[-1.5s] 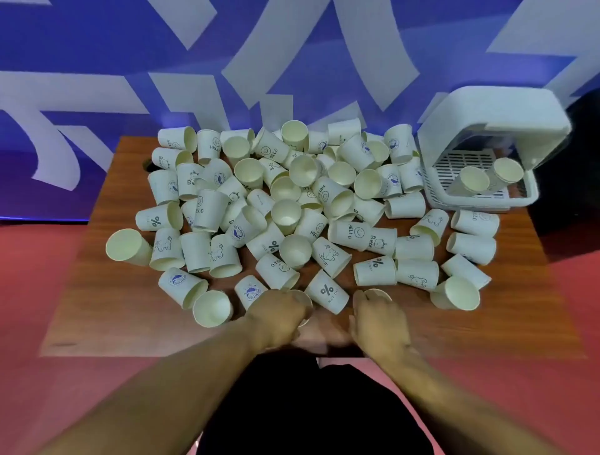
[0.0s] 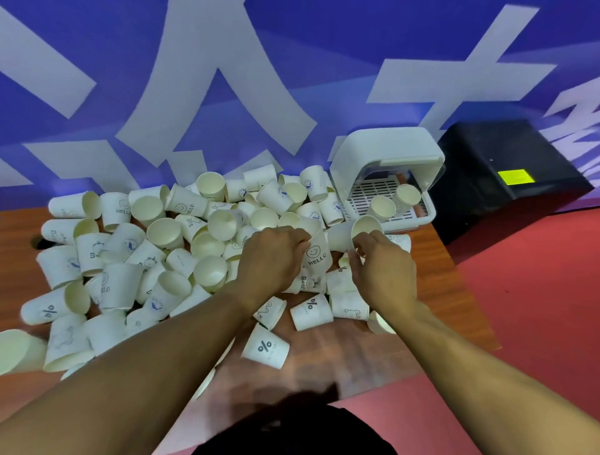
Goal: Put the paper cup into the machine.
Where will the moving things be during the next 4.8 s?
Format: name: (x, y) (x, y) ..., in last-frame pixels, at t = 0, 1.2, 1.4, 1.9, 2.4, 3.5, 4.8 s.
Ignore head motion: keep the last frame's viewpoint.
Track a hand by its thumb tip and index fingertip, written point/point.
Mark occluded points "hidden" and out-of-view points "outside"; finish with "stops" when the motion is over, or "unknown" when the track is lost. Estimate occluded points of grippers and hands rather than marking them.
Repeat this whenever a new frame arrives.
white HELLO paper cup: (314, 250) (404, 179) (402, 180) (392, 192) (383, 204) (372, 207) (372, 209)
white paper cup: (356, 233) (451, 179) (441, 180) (421, 184) (409, 191) (393, 203) (395, 204)
left hand: (308, 239)/(306, 241) (414, 194)/(409, 193) (412, 193)/(405, 194) (394, 207)/(394, 204) (387, 210)/(386, 211) (373, 213)/(372, 217) (357, 300)/(351, 293)
right hand: (355, 252)/(360, 252) (449, 195)/(452, 194) (439, 193)/(440, 192) (421, 197)/(417, 196) (406, 200)/(404, 200) (389, 213)/(391, 215) (393, 326)/(392, 312)

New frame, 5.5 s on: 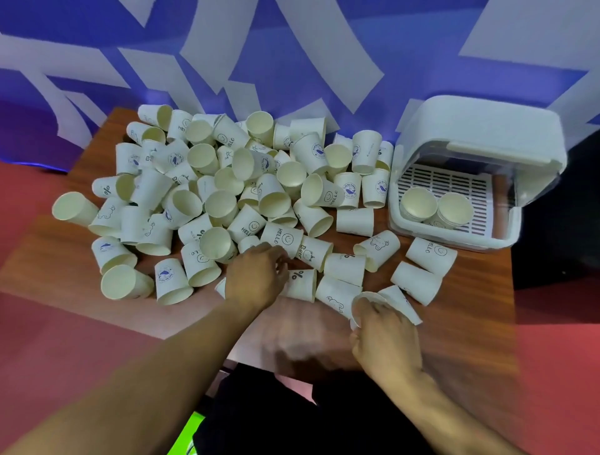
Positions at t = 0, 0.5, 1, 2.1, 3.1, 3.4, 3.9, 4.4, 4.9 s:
white paper cup: (369, 308) (347, 270) (350, 254) (497, 192) (454, 209) stops
white HELLO paper cup: (281, 238) (286, 229) (297, 219) (427, 170) (418, 200) stops
paper cup with percent sign: (223, 288) (223, 288) (223, 288) (223, 288) (223, 288) (223, 288) (223, 288) (253, 286) (248, 281)
left hand: (285, 263)/(285, 257) (303, 255)/(307, 241) (301, 231)/(300, 232) (427, 186)/(421, 183) (419, 213)/(421, 213) (428, 216)/(420, 208) (361, 235)/(348, 222) (259, 279)/(252, 272) (255, 283)/(259, 278)
right hand: (366, 343)/(364, 323) (343, 300)/(343, 277) (347, 277)/(349, 260) (498, 206)/(500, 191) (455, 223)/(444, 216) (449, 219)/(445, 212) (381, 239)/(379, 228) (306, 288)/(304, 274) (301, 299)/(305, 288)

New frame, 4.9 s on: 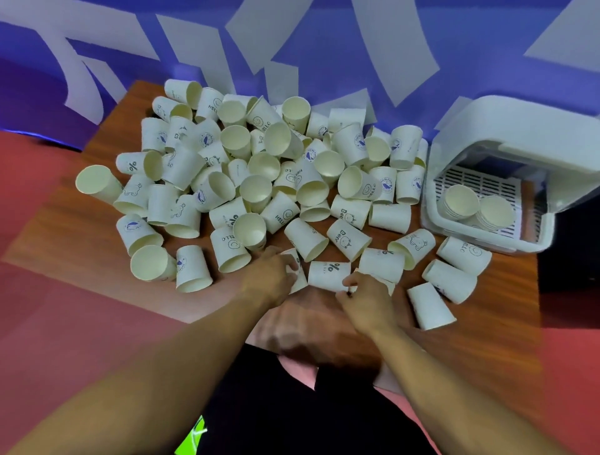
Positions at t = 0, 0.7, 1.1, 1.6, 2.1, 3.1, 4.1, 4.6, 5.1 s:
paper cup with percent sign: (293, 269) (300, 272) (416, 205) (512, 179) (485, 189) (464, 200) stops
paper cup with percent sign: (329, 276) (331, 276) (437, 226) (573, 211) (513, 203) (494, 211) stops
left hand: (294, 272)/(296, 267) (293, 263)/(294, 258) (405, 224)/(402, 219) (499, 201)/(496, 198) (476, 205)/(470, 205) (468, 220)/(463, 207) (318, 211)/(317, 205) (309, 197)/(311, 196) (287, 197)/(289, 201)
right hand: (341, 291)/(344, 280) (347, 283)/(342, 275) (456, 241)/(461, 234) (574, 226)/(589, 208) (513, 218)/(514, 207) (487, 222)/(490, 217) (363, 212)/(363, 195) (370, 214)/(355, 207) (357, 195)/(344, 181)

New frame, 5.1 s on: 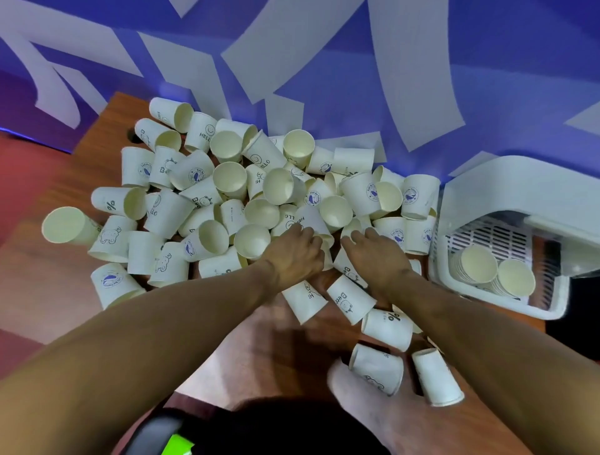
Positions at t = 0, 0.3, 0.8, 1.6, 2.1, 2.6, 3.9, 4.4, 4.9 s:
white printed paper cup: (314, 226) (316, 224) (338, 225) (516, 250) (501, 260) (491, 264) hidden (495, 265) (495, 265)
white HELLO paper cup: (358, 231) (363, 233) (422, 234) (583, 285) (513, 274) (505, 275) (518, 274) stops
paper cup with blue logo: (361, 193) (361, 193) (361, 193) (361, 193) (361, 193) (361, 193) (367, 191) (391, 190) (492, 221)
paper cup with blue logo: (419, 196) (419, 196) (419, 196) (419, 196) (419, 196) (419, 196) (417, 194) (445, 194) (556, 247)
left hand: (287, 256)/(289, 261) (285, 245)/(286, 255) (325, 242)/(316, 247) (499, 277)/(521, 262) (485, 279)/(498, 273) (477, 277)/(481, 273) (375, 193)/(372, 175) (402, 187)/(395, 192) (511, 235)/(495, 234)
right hand: (364, 257)/(351, 239) (386, 252)/(371, 232) (442, 263)/(440, 244) (598, 306)/outside (516, 300)/(525, 307) (503, 301)/(510, 304) (416, 207)/(430, 173) (449, 199)/(447, 193) (551, 262)/(548, 256)

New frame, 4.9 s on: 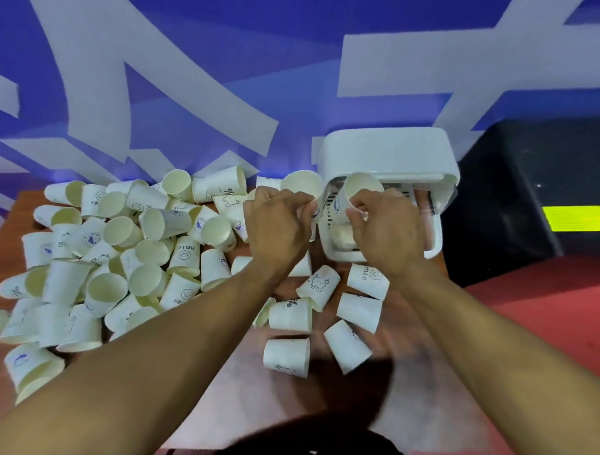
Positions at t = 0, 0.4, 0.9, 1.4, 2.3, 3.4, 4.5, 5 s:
paper cup with blue logo: (302, 190) (361, 200) (352, 211) (350, 217) (345, 230) (352, 232) stops
paper cup with blue logo: (355, 194) (414, 213) (390, 224) (383, 230) stops
white paper cup: (217, 232) (217, 232) (217, 232) (217, 232) (217, 232) (216, 228) (255, 196) (343, 200)
paper cup with percent sign: (264, 202) (264, 202) (264, 202) (264, 202) (264, 202) (260, 200) (304, 190) (396, 209)
left hand: (311, 197)/(308, 200) (373, 215)/(370, 214) (364, 223)/(359, 220) (358, 227)/(355, 225) (350, 244)/(346, 231) (240, 240)/(235, 235) (258, 215)/(261, 211) (335, 223)/(338, 219)
right hand: (351, 208)/(354, 204) (407, 226)/(407, 229) (385, 240)/(385, 245) (374, 241)/(372, 247) (370, 239)/(371, 240) (256, 226)/(258, 219) (315, 212)/(301, 207) (409, 234)/(395, 225)

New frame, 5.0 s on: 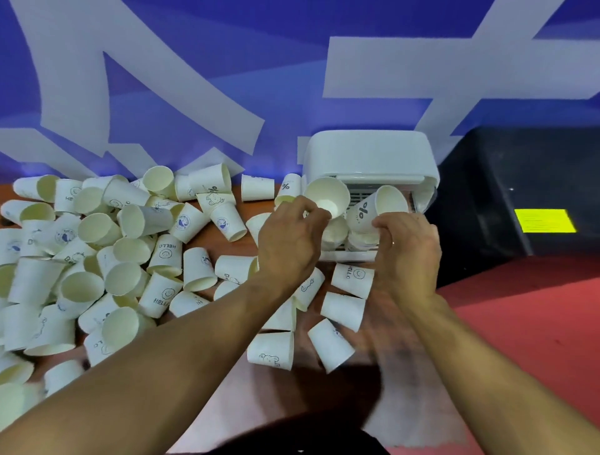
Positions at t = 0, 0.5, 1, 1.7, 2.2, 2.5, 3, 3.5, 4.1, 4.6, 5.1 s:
white paper cup: (326, 199) (332, 206) (338, 211) (332, 227) stops
paper cup with percent sign: (378, 208) (377, 221) (372, 226) stops
white paper cup: (17, 402) (17, 402) (17, 402) (17, 402) (17, 402) (17, 402) (17, 402) (9, 398) (25, 395) (6, 369) (102, 258)
paper cup with blue logo: (64, 375) (64, 375) (64, 375) (64, 375) (64, 375) (64, 375) (64, 375) (64, 375) (66, 385) (48, 339) (149, 240)
left hand: (319, 221)/(321, 218) (330, 229)/(332, 222) (337, 229)/(336, 225) (325, 244)/(330, 241) (301, 255)/(301, 242) (235, 273)/(234, 260) (96, 325)/(96, 311) (11, 405)/outside (21, 414)/(25, 402) outside/(2, 388) (87, 278)/(98, 280)
right hand: (390, 233)/(377, 224) (386, 245)/(373, 227) (372, 246)/(359, 234) (365, 250)/(355, 236) (334, 251)/(329, 237) (264, 263)/(257, 248) (140, 304)/(130, 290) (67, 412)/(61, 405) (86, 400)/(66, 385) (41, 364)/(42, 360) (133, 265)/(136, 265)

